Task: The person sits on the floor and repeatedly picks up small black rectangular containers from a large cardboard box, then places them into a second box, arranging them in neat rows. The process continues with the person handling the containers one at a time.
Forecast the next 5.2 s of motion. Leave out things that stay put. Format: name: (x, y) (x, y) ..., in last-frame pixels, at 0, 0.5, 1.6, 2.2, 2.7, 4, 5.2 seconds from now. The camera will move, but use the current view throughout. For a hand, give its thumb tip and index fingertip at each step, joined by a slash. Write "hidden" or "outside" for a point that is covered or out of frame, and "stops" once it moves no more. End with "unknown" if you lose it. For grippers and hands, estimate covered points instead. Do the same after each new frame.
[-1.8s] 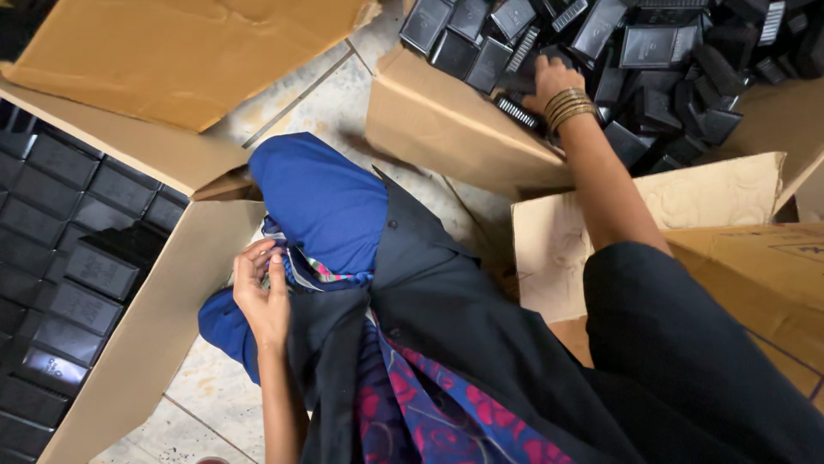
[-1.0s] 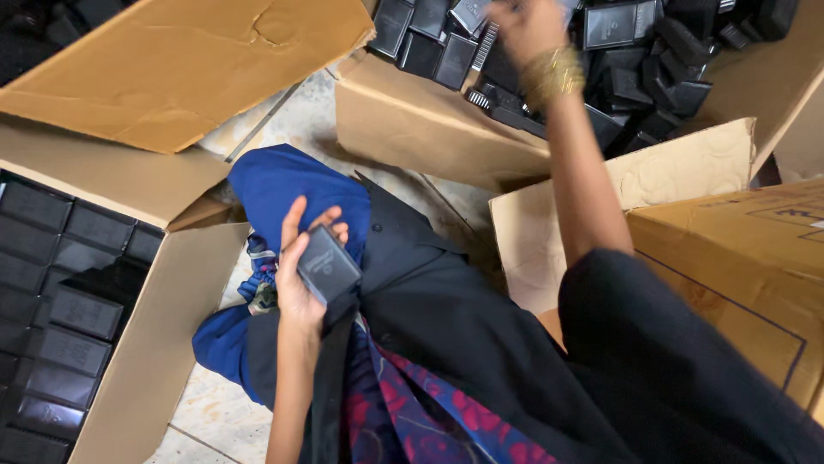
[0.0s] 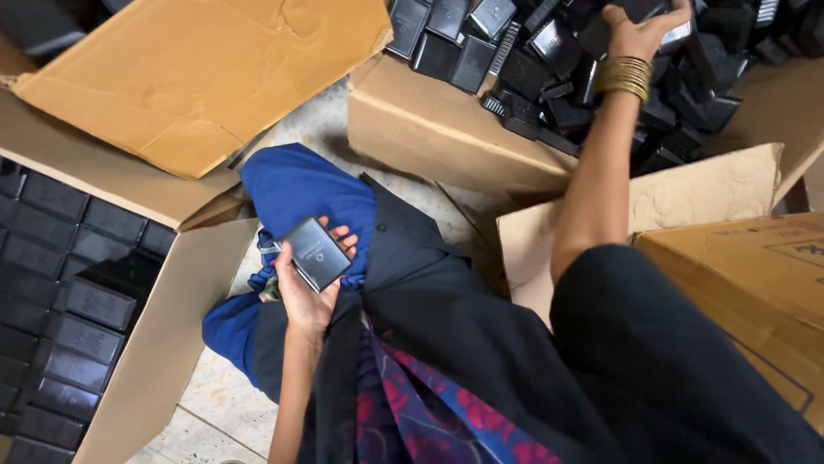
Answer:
stack of black containers: (315, 254) (330, 237) (337, 218) (318, 255) (319, 261) (258, 268) (256, 288)
stack of black containers: hidden (510, 98) (436, 42) hidden hidden hidden hidden
stack of black containers: hidden hidden hidden hidden (529, 69) (90, 210) (137, 253)
left hand: (285, 242)/(326, 220) (301, 224)/(335, 207) (283, 223)/(316, 192) (254, 262)/(290, 222) (261, 261)/(288, 225) (231, 281)/(237, 257) (230, 308)/(233, 289)

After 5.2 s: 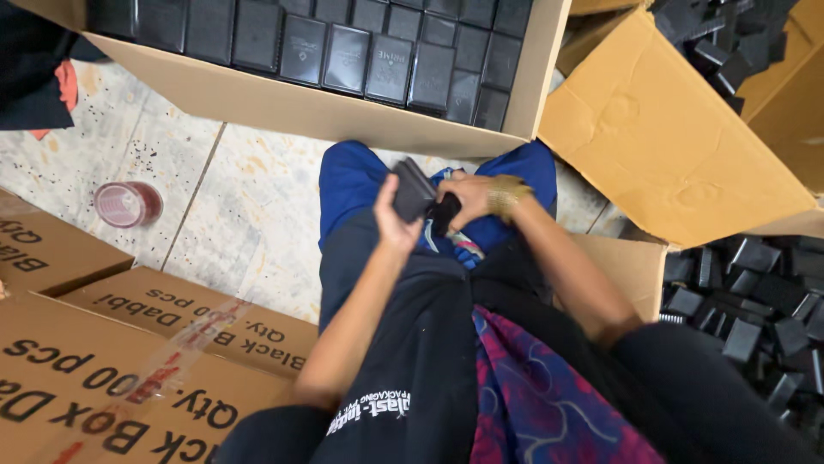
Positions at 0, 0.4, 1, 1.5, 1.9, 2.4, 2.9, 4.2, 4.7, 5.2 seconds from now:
stack of black containers: (413, 191) (360, 171) (520, 50) (502, 52) (501, 42) (472, 92) (455, 91) stops
stack of black containers: hidden hidden hidden hidden hidden hidden hidden (654, 273) (671, 240) (704, 264)
left hand: (389, 173)/(402, 166) (341, 161)/(341, 142) (471, 46)/(458, 3) (453, 58)/(439, 48) (445, 51)/(431, 43) outside outside (299, 190)/(288, 166) (302, 193)/(291, 167) (479, 211)/(471, 174)
right hand: (450, 239)/(433, 200) (472, 112)/(475, 69) (507, 42)/outside (493, 60)/(499, 9) (503, 92)/outside (477, 73)/(505, 83) (464, 91)/(487, 103) (654, 270)/(679, 277) (656, 225)/(681, 235) (706, 253)/(725, 266)

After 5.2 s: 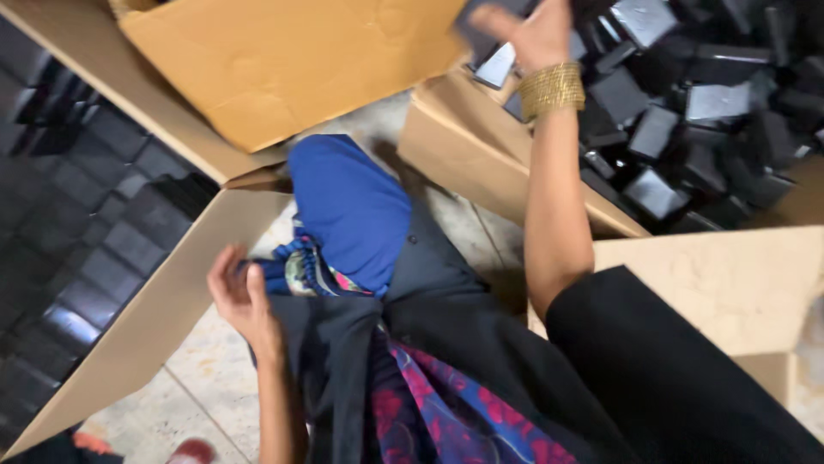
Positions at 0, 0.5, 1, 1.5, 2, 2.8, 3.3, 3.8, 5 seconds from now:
stack of black containers: (489, 23) (362, 285) (307, 295) (277, 285) (254, 292) (91, 128) (196, 151) (173, 183) hidden
stack of black containers: hidden (531, 65) outside (133, 117) (178, 183) hidden hidden hidden hidden
left hand: (258, 265)/(227, 248) (324, 276)/(361, 230) (291, 297)/(295, 275) (254, 288)/(265, 270) (235, 300)/(239, 277) (174, 164)/(93, 157) (148, 187)/(79, 173) (165, 197)/(142, 182) (156, 197)/(131, 183)
right hand: (471, 18)/outside (511, 84)/(532, 63) (531, 0)/outside (108, 107)/(88, 100) (161, 181)/(159, 153) (103, 167)/(33, 113) (199, 166)/(171, 135) (225, 171)/(173, 147) (215, 169)/(165, 126)

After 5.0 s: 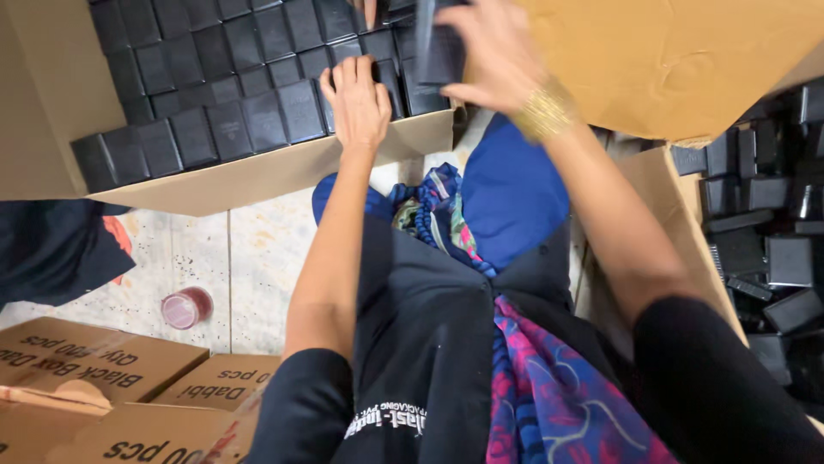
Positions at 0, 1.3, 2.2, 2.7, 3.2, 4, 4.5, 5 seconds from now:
stack of black containers: (439, 45) (409, 83) stops
stack of black containers: hidden hidden hidden (804, 351) (575, 265) (571, 231) (534, 248) (498, 276)
black rectangular container: hidden hidden hidden hidden (614, 260) (609, 265) (543, 249) (719, 299)
left hand: (378, 79)/(370, 53) (329, 102)/(287, 81) (467, 161)/(452, 129) (521, 179)/(522, 148) (599, 261)/(612, 233) (560, 195)/(572, 189) (538, 229)/(551, 194) (498, 273)/(511, 226)
right hand: (457, 92)/(460, 30) (816, 361)/outside outside (779, 347)/outside (727, 265)/(732, 256) (767, 261)/(791, 248) (542, 258)/(556, 238) (702, 324)/(716, 326)

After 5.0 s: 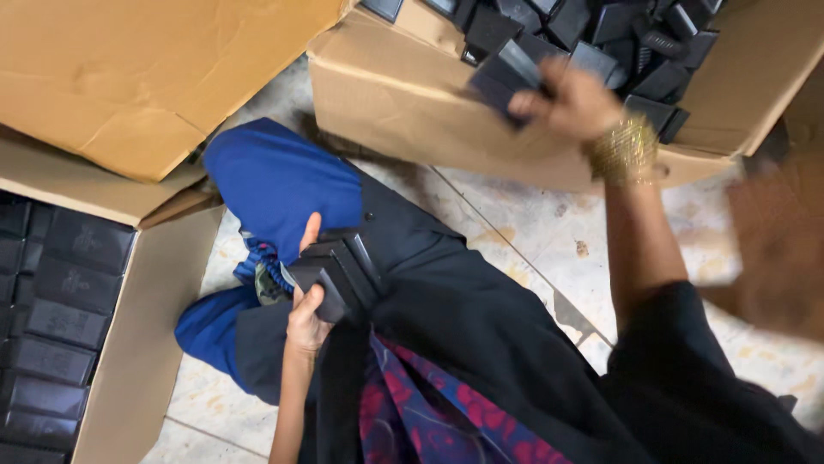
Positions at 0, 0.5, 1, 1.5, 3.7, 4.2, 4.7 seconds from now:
stack of black containers: (337, 275) (294, 229) (312, 201) (322, 203) hidden hidden hidden
left hand: (318, 290)/(315, 220) (257, 238)/(268, 201) (246, 223)/(264, 179) (249, 221)/(257, 149) unknown
right hand: (520, 111)/(536, 93) (511, 62)/(545, 13) (350, 226)/(318, 154) (352, 262)/(299, 141) (525, 45)/(525, 16) unknown

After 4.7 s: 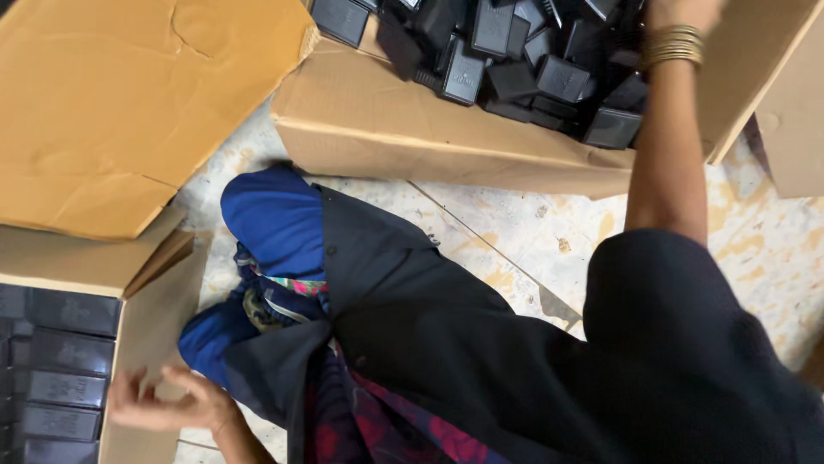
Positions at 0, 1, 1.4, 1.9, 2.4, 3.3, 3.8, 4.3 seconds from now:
stack of black containers: hidden hidden hidden (478, 79) (335, 231) (315, 258) (292, 241) (310, 243)
large open cardboard box: (515, 77) (501, 91) (482, 154) stops
left hand: (172, 353)/(128, 366) (318, 198)/(323, 185) (322, 225)/(322, 193) (342, 207)/(335, 176) (301, 209)/(290, 176) (286, 254)/(288, 220) (269, 246)/(251, 219) (245, 243)/(255, 198)

